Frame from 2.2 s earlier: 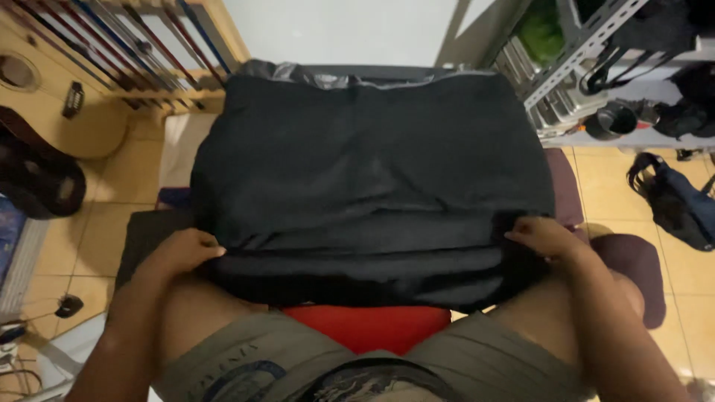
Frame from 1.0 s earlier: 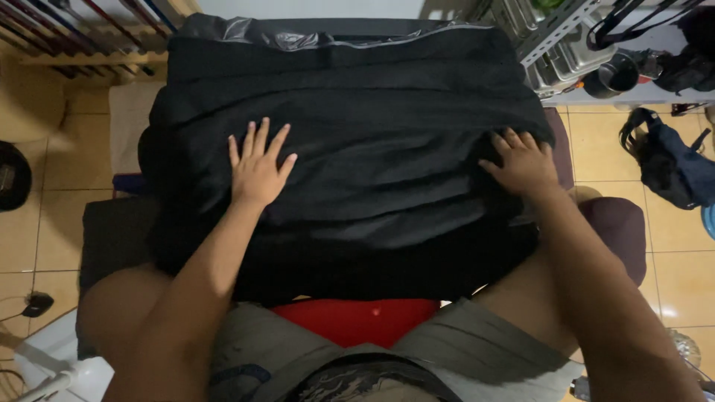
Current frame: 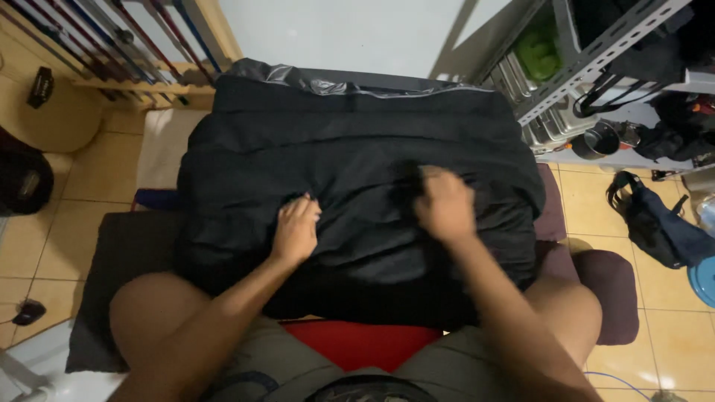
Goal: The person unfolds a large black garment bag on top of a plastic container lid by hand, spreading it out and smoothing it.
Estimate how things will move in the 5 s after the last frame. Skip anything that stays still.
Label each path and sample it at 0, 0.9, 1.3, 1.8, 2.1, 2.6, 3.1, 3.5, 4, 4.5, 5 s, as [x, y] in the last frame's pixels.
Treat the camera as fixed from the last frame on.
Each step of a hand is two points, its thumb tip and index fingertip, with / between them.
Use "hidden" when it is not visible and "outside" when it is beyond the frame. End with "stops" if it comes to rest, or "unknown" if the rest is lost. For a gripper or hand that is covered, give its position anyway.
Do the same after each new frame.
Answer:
large black garment bag: [360, 195] [360, 204] [347, 202] [349, 204] [358, 211] [374, 216] [357, 208] [347, 196] [361, 203] [357, 205] [368, 207]
left hand: [315, 218]/[317, 210] [268, 230]/[258, 201] [274, 226]/[276, 224] [273, 220]/[258, 186] [272, 223]/[256, 190] [277, 237]/[263, 218] [256, 205]/[240, 195] [191, 172]/[196, 159] [227, 205]/[228, 196] [259, 209]/[245, 181] [266, 208]/[251, 180]
right hand: [423, 201]/[425, 174] [478, 196]/[481, 203] [288, 206]/[279, 171] [381, 212]/[379, 188] [431, 213]/[424, 202] [494, 201]/[499, 201] [313, 145]/[307, 111] [363, 75]/[362, 73] [301, 174]/[296, 148] [300, 240]/[293, 210] [350, 197]/[351, 169]

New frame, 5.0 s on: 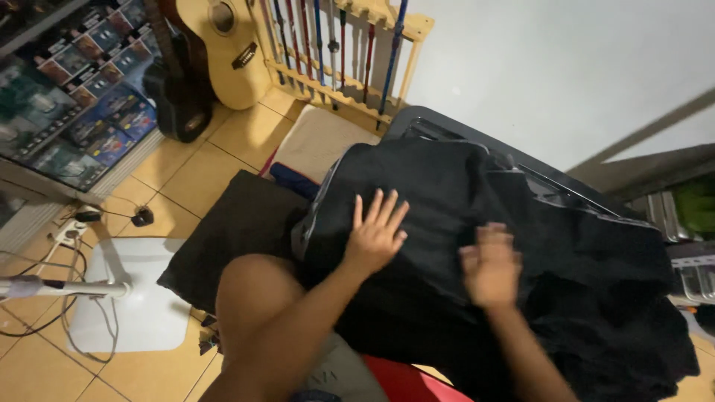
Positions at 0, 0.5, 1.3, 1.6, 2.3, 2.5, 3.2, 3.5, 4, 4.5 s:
large black garment bag: [492, 274] [478, 269] [479, 270] [481, 270] [487, 277] [485, 278] [491, 281] [487, 280] [487, 280] [478, 283]
left hand: [401, 231]/[401, 202] [400, 233]/[395, 203] [403, 244]/[408, 228] [349, 191]/[360, 183] [364, 204]/[379, 195] [327, 186]/[341, 168] [336, 205]/[349, 194] [372, 238]/[383, 209] [378, 240]/[379, 223] [341, 212]/[353, 193]
right hand: [467, 254]/[481, 231] [548, 252]/[575, 241] [504, 291]/[512, 265] [531, 313]/[546, 280] [555, 337]/[552, 299] [582, 336]/[594, 313] [550, 370]/[559, 359] [599, 351]/[622, 320] [605, 357]/[620, 324] [605, 390]/[622, 357]

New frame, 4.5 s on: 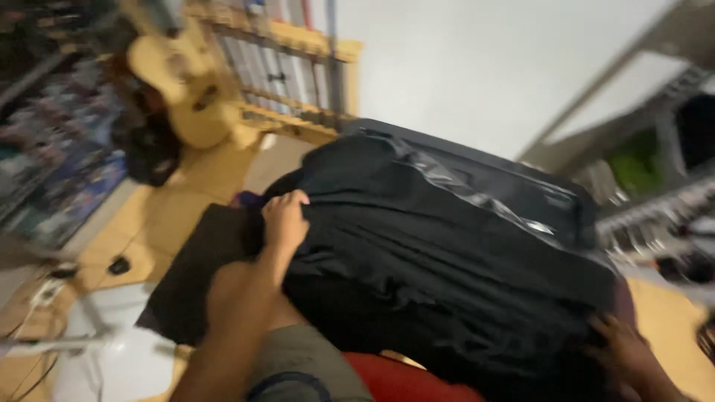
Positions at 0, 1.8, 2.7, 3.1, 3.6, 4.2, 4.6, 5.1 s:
large black garment bag: [438, 268] [435, 240] [433, 263] [435, 270] [433, 302] [448, 295] [437, 245] [443, 251]
left hand: [298, 222]/[306, 202] [312, 153]/[320, 118] [312, 215]/[322, 208] [304, 255]/[312, 229] [288, 249]/[289, 214] [269, 200]/[292, 185] [374, 155]/[374, 120] [314, 188]/[296, 175]
right hand: [575, 351]/[585, 317] [579, 235]/[590, 243] unknown

